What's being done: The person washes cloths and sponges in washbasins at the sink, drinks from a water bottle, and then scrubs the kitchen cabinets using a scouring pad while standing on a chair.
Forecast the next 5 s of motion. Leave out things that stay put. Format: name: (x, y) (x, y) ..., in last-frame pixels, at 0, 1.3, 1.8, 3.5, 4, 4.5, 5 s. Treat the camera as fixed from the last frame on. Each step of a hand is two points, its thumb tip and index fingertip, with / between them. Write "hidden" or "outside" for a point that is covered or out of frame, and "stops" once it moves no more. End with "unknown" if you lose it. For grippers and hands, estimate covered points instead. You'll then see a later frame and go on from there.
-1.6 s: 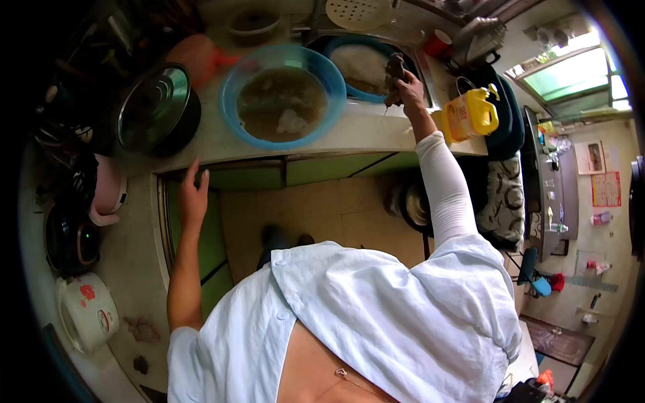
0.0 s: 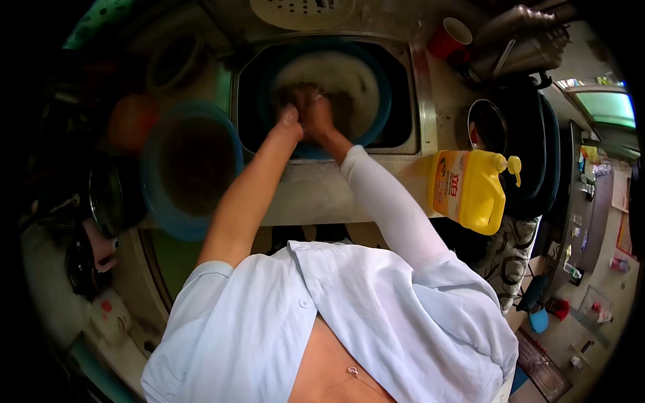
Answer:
brown dishcloth: (296, 98) (285, 107) (314, 113) (287, 109) (316, 101) (311, 88) (236, 112)
left hand: (298, 103)/(308, 101) (294, 107)/(305, 101) (300, 97)/(309, 100) (300, 92)/(308, 87) (316, 96)/(318, 84) (303, 70)/(321, 66) (215, 93)/(227, 94)
right hand: (298, 98)/(304, 91) (278, 104)/(282, 97) (327, 88)/(337, 83) (289, 107)/(287, 94) (323, 73)/(319, 72) (305, 67)/(308, 65) (234, 81)/(239, 90)

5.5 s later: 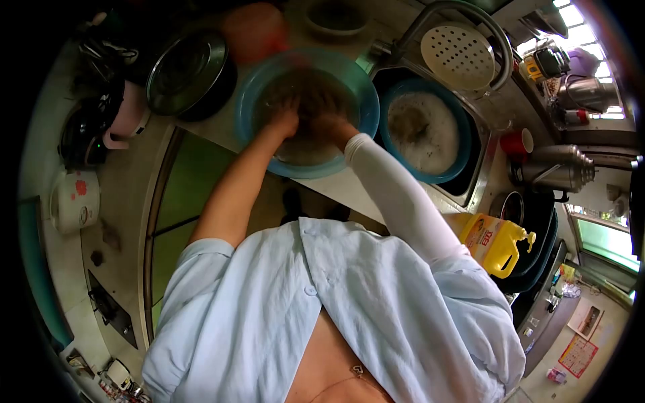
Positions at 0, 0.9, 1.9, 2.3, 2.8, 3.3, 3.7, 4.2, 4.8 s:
brown dishcloth: (306, 111) (305, 108) hidden hidden hidden hidden hidden (285, 102) (302, 100)
left hand: (294, 119)/(298, 96) (291, 94)/(300, 96) (279, 88)/(295, 90) (288, 89)/(300, 92) (278, 84)/(292, 89) (278, 84)/(292, 88) (292, 90)/(306, 92) (279, 87)/(295, 91) (286, 92)/(283, 86)
right hand: (305, 118)/(301, 98) (311, 87)/(318, 81) (293, 97)/(300, 88) (302, 86)/(311, 78) (274, 98)/(280, 91) (291, 104)/(290, 92) (281, 96)/(285, 90) (277, 102)/(285, 92) (311, 106)/(311, 92)

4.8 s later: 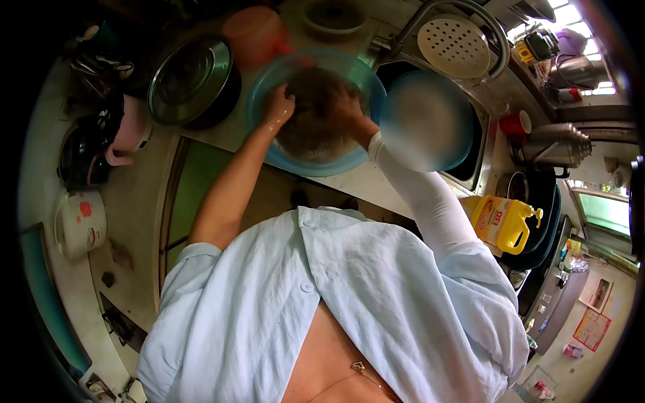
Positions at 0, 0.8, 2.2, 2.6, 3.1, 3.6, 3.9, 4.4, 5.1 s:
brown dishcloth: (311, 100) (317, 99) (337, 97) (340, 90) (329, 88) (205, 173) (123, 278) (114, 270) (115, 298)
pink and white rag: (121, 255) (121, 255) (121, 255) (121, 255) (121, 255) (121, 255) (121, 255) (121, 255) (104, 277)
left hand: (294, 93)/(290, 87) (311, 77)/(333, 80) (334, 97)/(338, 78) (336, 83)/(340, 68) (353, 108)/(335, 78) (208, 164)/(206, 152) (126, 262)/(121, 261) (129, 259)/(118, 256) (95, 284)/(95, 278)
right hand: (322, 105)/(320, 92) (318, 102)/(315, 81) (333, 104)/(336, 97) (332, 102)/(329, 97) (335, 91)/(337, 81) (224, 151)/(221, 134) (186, 186)/(185, 174) (153, 226)/(153, 218) (119, 249)/(119, 243)

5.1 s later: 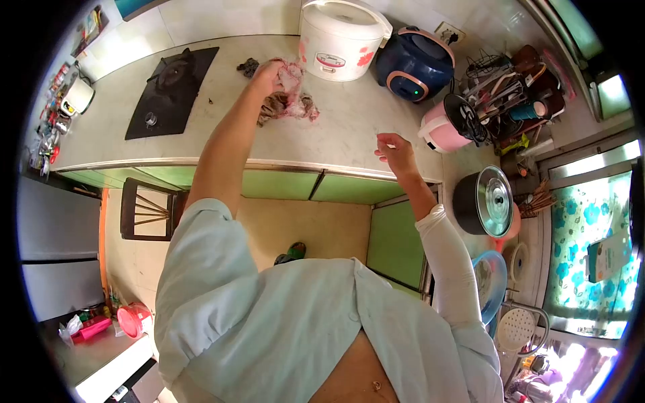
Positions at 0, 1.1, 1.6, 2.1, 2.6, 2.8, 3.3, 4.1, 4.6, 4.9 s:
pink and white rag: (288, 79) (339, 113) (393, 133) (368, 122) (343, 131) (355, 137) (318, 129) (268, 121) (268, 121) hidden
left hand: (286, 63)/(290, 62) (371, 83)/(386, 80) (406, 121)/(407, 120) (375, 99)/(382, 98) (356, 104)/(376, 104) (366, 120)/(373, 107) (301, 96)/(295, 82) (359, 176)/(351, 176) (472, 329)/(481, 332) (521, 299)/(525, 302)
right hand: (377, 142)/(377, 137) (411, 77)/(379, 56) (395, 64)/(405, 56) (364, 121)/(367, 92) (345, 117)/(353, 106) (371, 106)/(376, 98) (437, 148)/(399, 121) (396, 368)/(388, 374) outside (453, 400)/(452, 395)

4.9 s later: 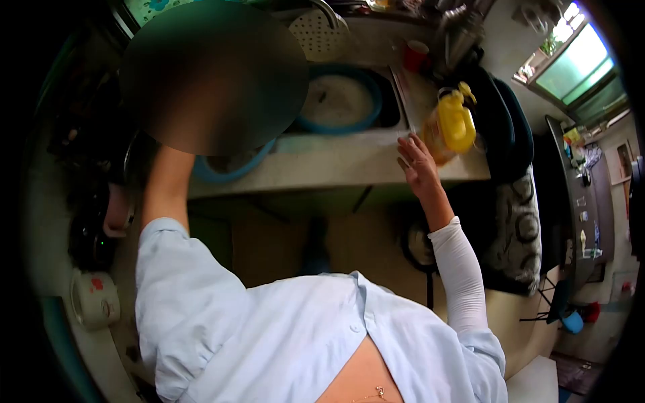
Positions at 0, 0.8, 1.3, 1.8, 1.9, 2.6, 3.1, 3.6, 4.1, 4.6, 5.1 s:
left hand: (227, 77)/(236, 65) (288, 70)/(293, 67) (347, 57)/(363, 58) (337, 57)/(350, 58) (339, 59)/(353, 61) (339, 52)/(353, 53) (358, 60)/(361, 64) (356, 71)/(352, 69) (349, 53)/(350, 56) (340, 49)/(351, 54) (350, 63)/(350, 59)
right hand: (412, 141)/(409, 138) (349, 53)/(342, 53) (341, 45)/(339, 47) (318, 67)/(329, 58) (325, 58)/(336, 55) (352, 45)/(339, 39) (308, 67)/(309, 64) (339, 51)/(338, 58) (316, 64)/(332, 62) (360, 62)/(355, 56) (327, 61)/(330, 55)

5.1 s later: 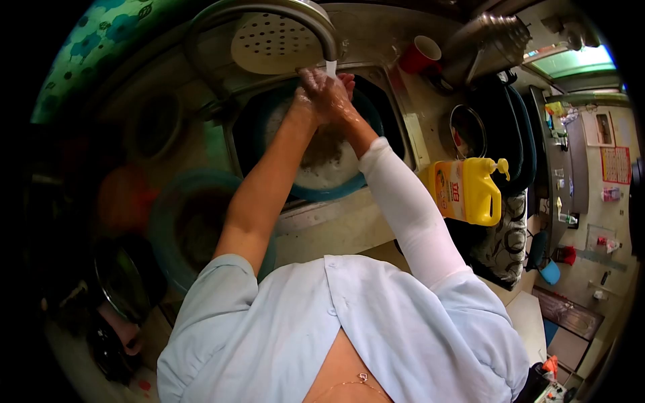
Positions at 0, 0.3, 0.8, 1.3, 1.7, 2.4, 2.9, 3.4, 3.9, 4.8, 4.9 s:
left hand: (340, 87)/(338, 77) (275, 86)/(275, 81) (210, 109)/(205, 99) (279, 150)/(293, 127) (332, 164)/(322, 167) (363, 274)/(357, 269) (427, 287)/(427, 281) (489, 301)/(491, 296) (512, 283)/(508, 278) (566, 235)/(567, 224) (565, 226)/(566, 219)
right hand: (302, 84)/(305, 70) (320, 112)/(304, 100) (333, 137)/(322, 123) (335, 171)/(328, 149) (425, 261)/(421, 253) (388, 382)/(398, 380) (474, 369)/(470, 373) (477, 357)/(476, 355) (523, 336)/(522, 332) (524, 323)/(523, 322) (524, 319)/(523, 319)

